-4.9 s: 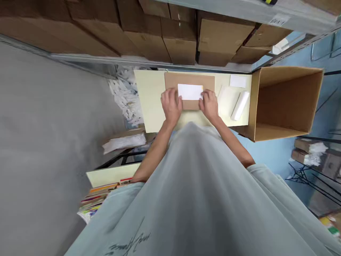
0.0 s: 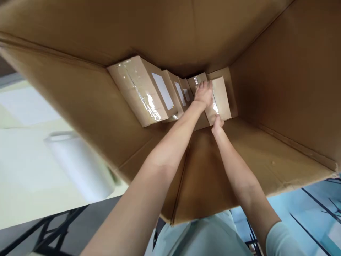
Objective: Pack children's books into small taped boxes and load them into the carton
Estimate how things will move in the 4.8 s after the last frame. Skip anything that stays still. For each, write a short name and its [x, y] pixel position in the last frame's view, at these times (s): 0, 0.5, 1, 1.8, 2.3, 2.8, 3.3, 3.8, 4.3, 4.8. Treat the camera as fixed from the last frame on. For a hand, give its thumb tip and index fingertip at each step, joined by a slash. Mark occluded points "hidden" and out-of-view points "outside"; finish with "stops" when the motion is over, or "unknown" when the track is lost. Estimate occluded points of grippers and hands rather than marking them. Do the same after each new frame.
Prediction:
small taped cardboard box: [217, 100] [202, 88] [202, 88] hidden hidden hidden hidden hidden hidden hidden
left hand: [214, 98]/[213, 81] [204, 112]/[203, 107] [202, 161]/[205, 150] unknown

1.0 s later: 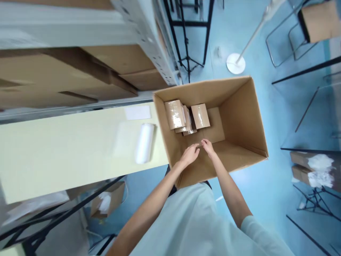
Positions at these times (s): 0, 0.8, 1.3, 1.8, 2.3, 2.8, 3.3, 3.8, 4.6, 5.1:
left hand: [198, 149]/[200, 145] outside outside outside outside unknown

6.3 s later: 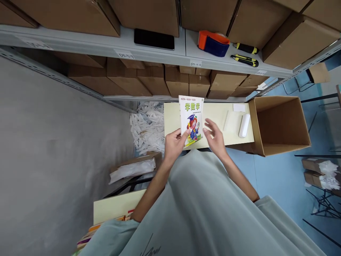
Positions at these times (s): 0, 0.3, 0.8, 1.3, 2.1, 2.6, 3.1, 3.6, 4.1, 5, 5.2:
children's math book with cartoon cover: [191, 119] [199, 123] [196, 124] [195, 121] [195, 119] [199, 123] [196, 126] [195, 126] [197, 128] [198, 116] [192, 118]
left hand: [193, 131]/[192, 131] [195, 137]/[190, 125] [189, 133]/[190, 131] [194, 134]/[190, 124] [194, 132]/[194, 130] [187, 131]/[184, 128] [182, 130]/[181, 128] [183, 128]/[182, 129] [181, 127]/[182, 126] [188, 131]/[186, 127] [184, 129]/[182, 127]
right hand: [203, 128]/[205, 119] [200, 127]/[199, 124] [205, 126]/[205, 120] [204, 126]/[200, 126] [195, 130]/[199, 121] [203, 129]/[200, 127] [205, 133]/[202, 123] [207, 129]/[206, 132] [211, 128]/[208, 130] [205, 128]/[203, 128] [197, 128]/[199, 128]

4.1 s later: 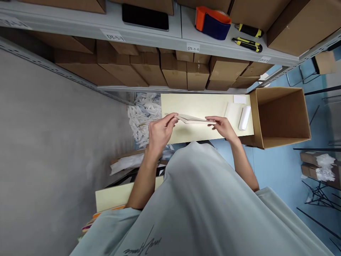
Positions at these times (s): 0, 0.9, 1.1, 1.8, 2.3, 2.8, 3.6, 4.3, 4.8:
children's math book with cartoon cover: [195, 119] [196, 107] [190, 109] [174, 107] [177, 106] stops
white roll of wrapping film: [245, 117] [245, 117] [245, 117] [245, 117] [245, 117] [244, 113] [221, 116] [245, 115] [247, 113]
left hand: [177, 117]/[178, 116] [185, 122]/[184, 118] [182, 120]/[180, 118] unknown
right hand: [209, 118]/[206, 121] [203, 119]/[201, 119] [195, 119]/[197, 120] [182, 115]/[182, 112] [210, 117]/[209, 115] [240, 117]/[247, 113] [219, 121]/[222, 111] [243, 120]/[245, 114] [238, 116]/[242, 110]

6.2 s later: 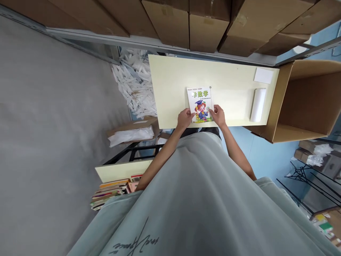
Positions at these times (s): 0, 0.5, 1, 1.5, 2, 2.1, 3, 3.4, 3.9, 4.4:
children's math book with cartoon cover: [200, 105] [198, 105] [198, 106] [217, 100] [217, 107] stops
yellow and black utility knife: outside outside outside outside outside outside outside outside [251, 88] [233, 98]
left hand: [194, 114]/[194, 113] [186, 112]/[185, 110] [188, 111]/[188, 111] [219, 109]/[220, 110] [225, 108]/[227, 108] [225, 108]/[226, 107] [245, 82]/[250, 80] outside [225, 103]/[228, 98] [227, 103]/[230, 95]
right hand: [207, 108]/[211, 110] [205, 110]/[208, 110] [193, 121]/[196, 115] [217, 116]/[214, 117] [226, 115]/[226, 113] [225, 116]/[225, 115] [252, 83]/[249, 82] outside [251, 87]/[248, 82] [233, 100]/[233, 96]

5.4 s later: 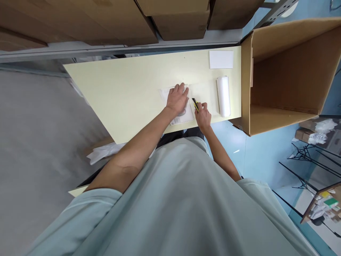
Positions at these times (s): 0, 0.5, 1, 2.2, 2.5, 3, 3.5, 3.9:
children's math book with cartoon cover: [177, 105] [177, 105] [177, 105] [178, 103] [172, 104] [137, 110] [137, 102] [150, 96]
white roll of wrapping film: [223, 96] [223, 96] [223, 96] [223, 96] [223, 96] [214, 100] [226, 97] [239, 98]
yellow and black utility knife: [196, 106] [203, 129] [218, 62] hidden hidden hidden hidden hidden
left hand: [193, 101]/[191, 87] [190, 100]/[189, 90] [187, 64]/[197, 58] [174, 109]/[170, 111] [167, 111]/[160, 114] [123, 116]/[117, 120] [113, 114]/[114, 116] [124, 110]/[128, 111]
right hand: [197, 110]/[196, 105] [205, 134]/[204, 130] [216, 71]/[220, 55] [192, 116]/[190, 109] [191, 114]/[192, 107] [192, 105]/[192, 101] [222, 105]/[228, 97] [219, 87]/[224, 83]

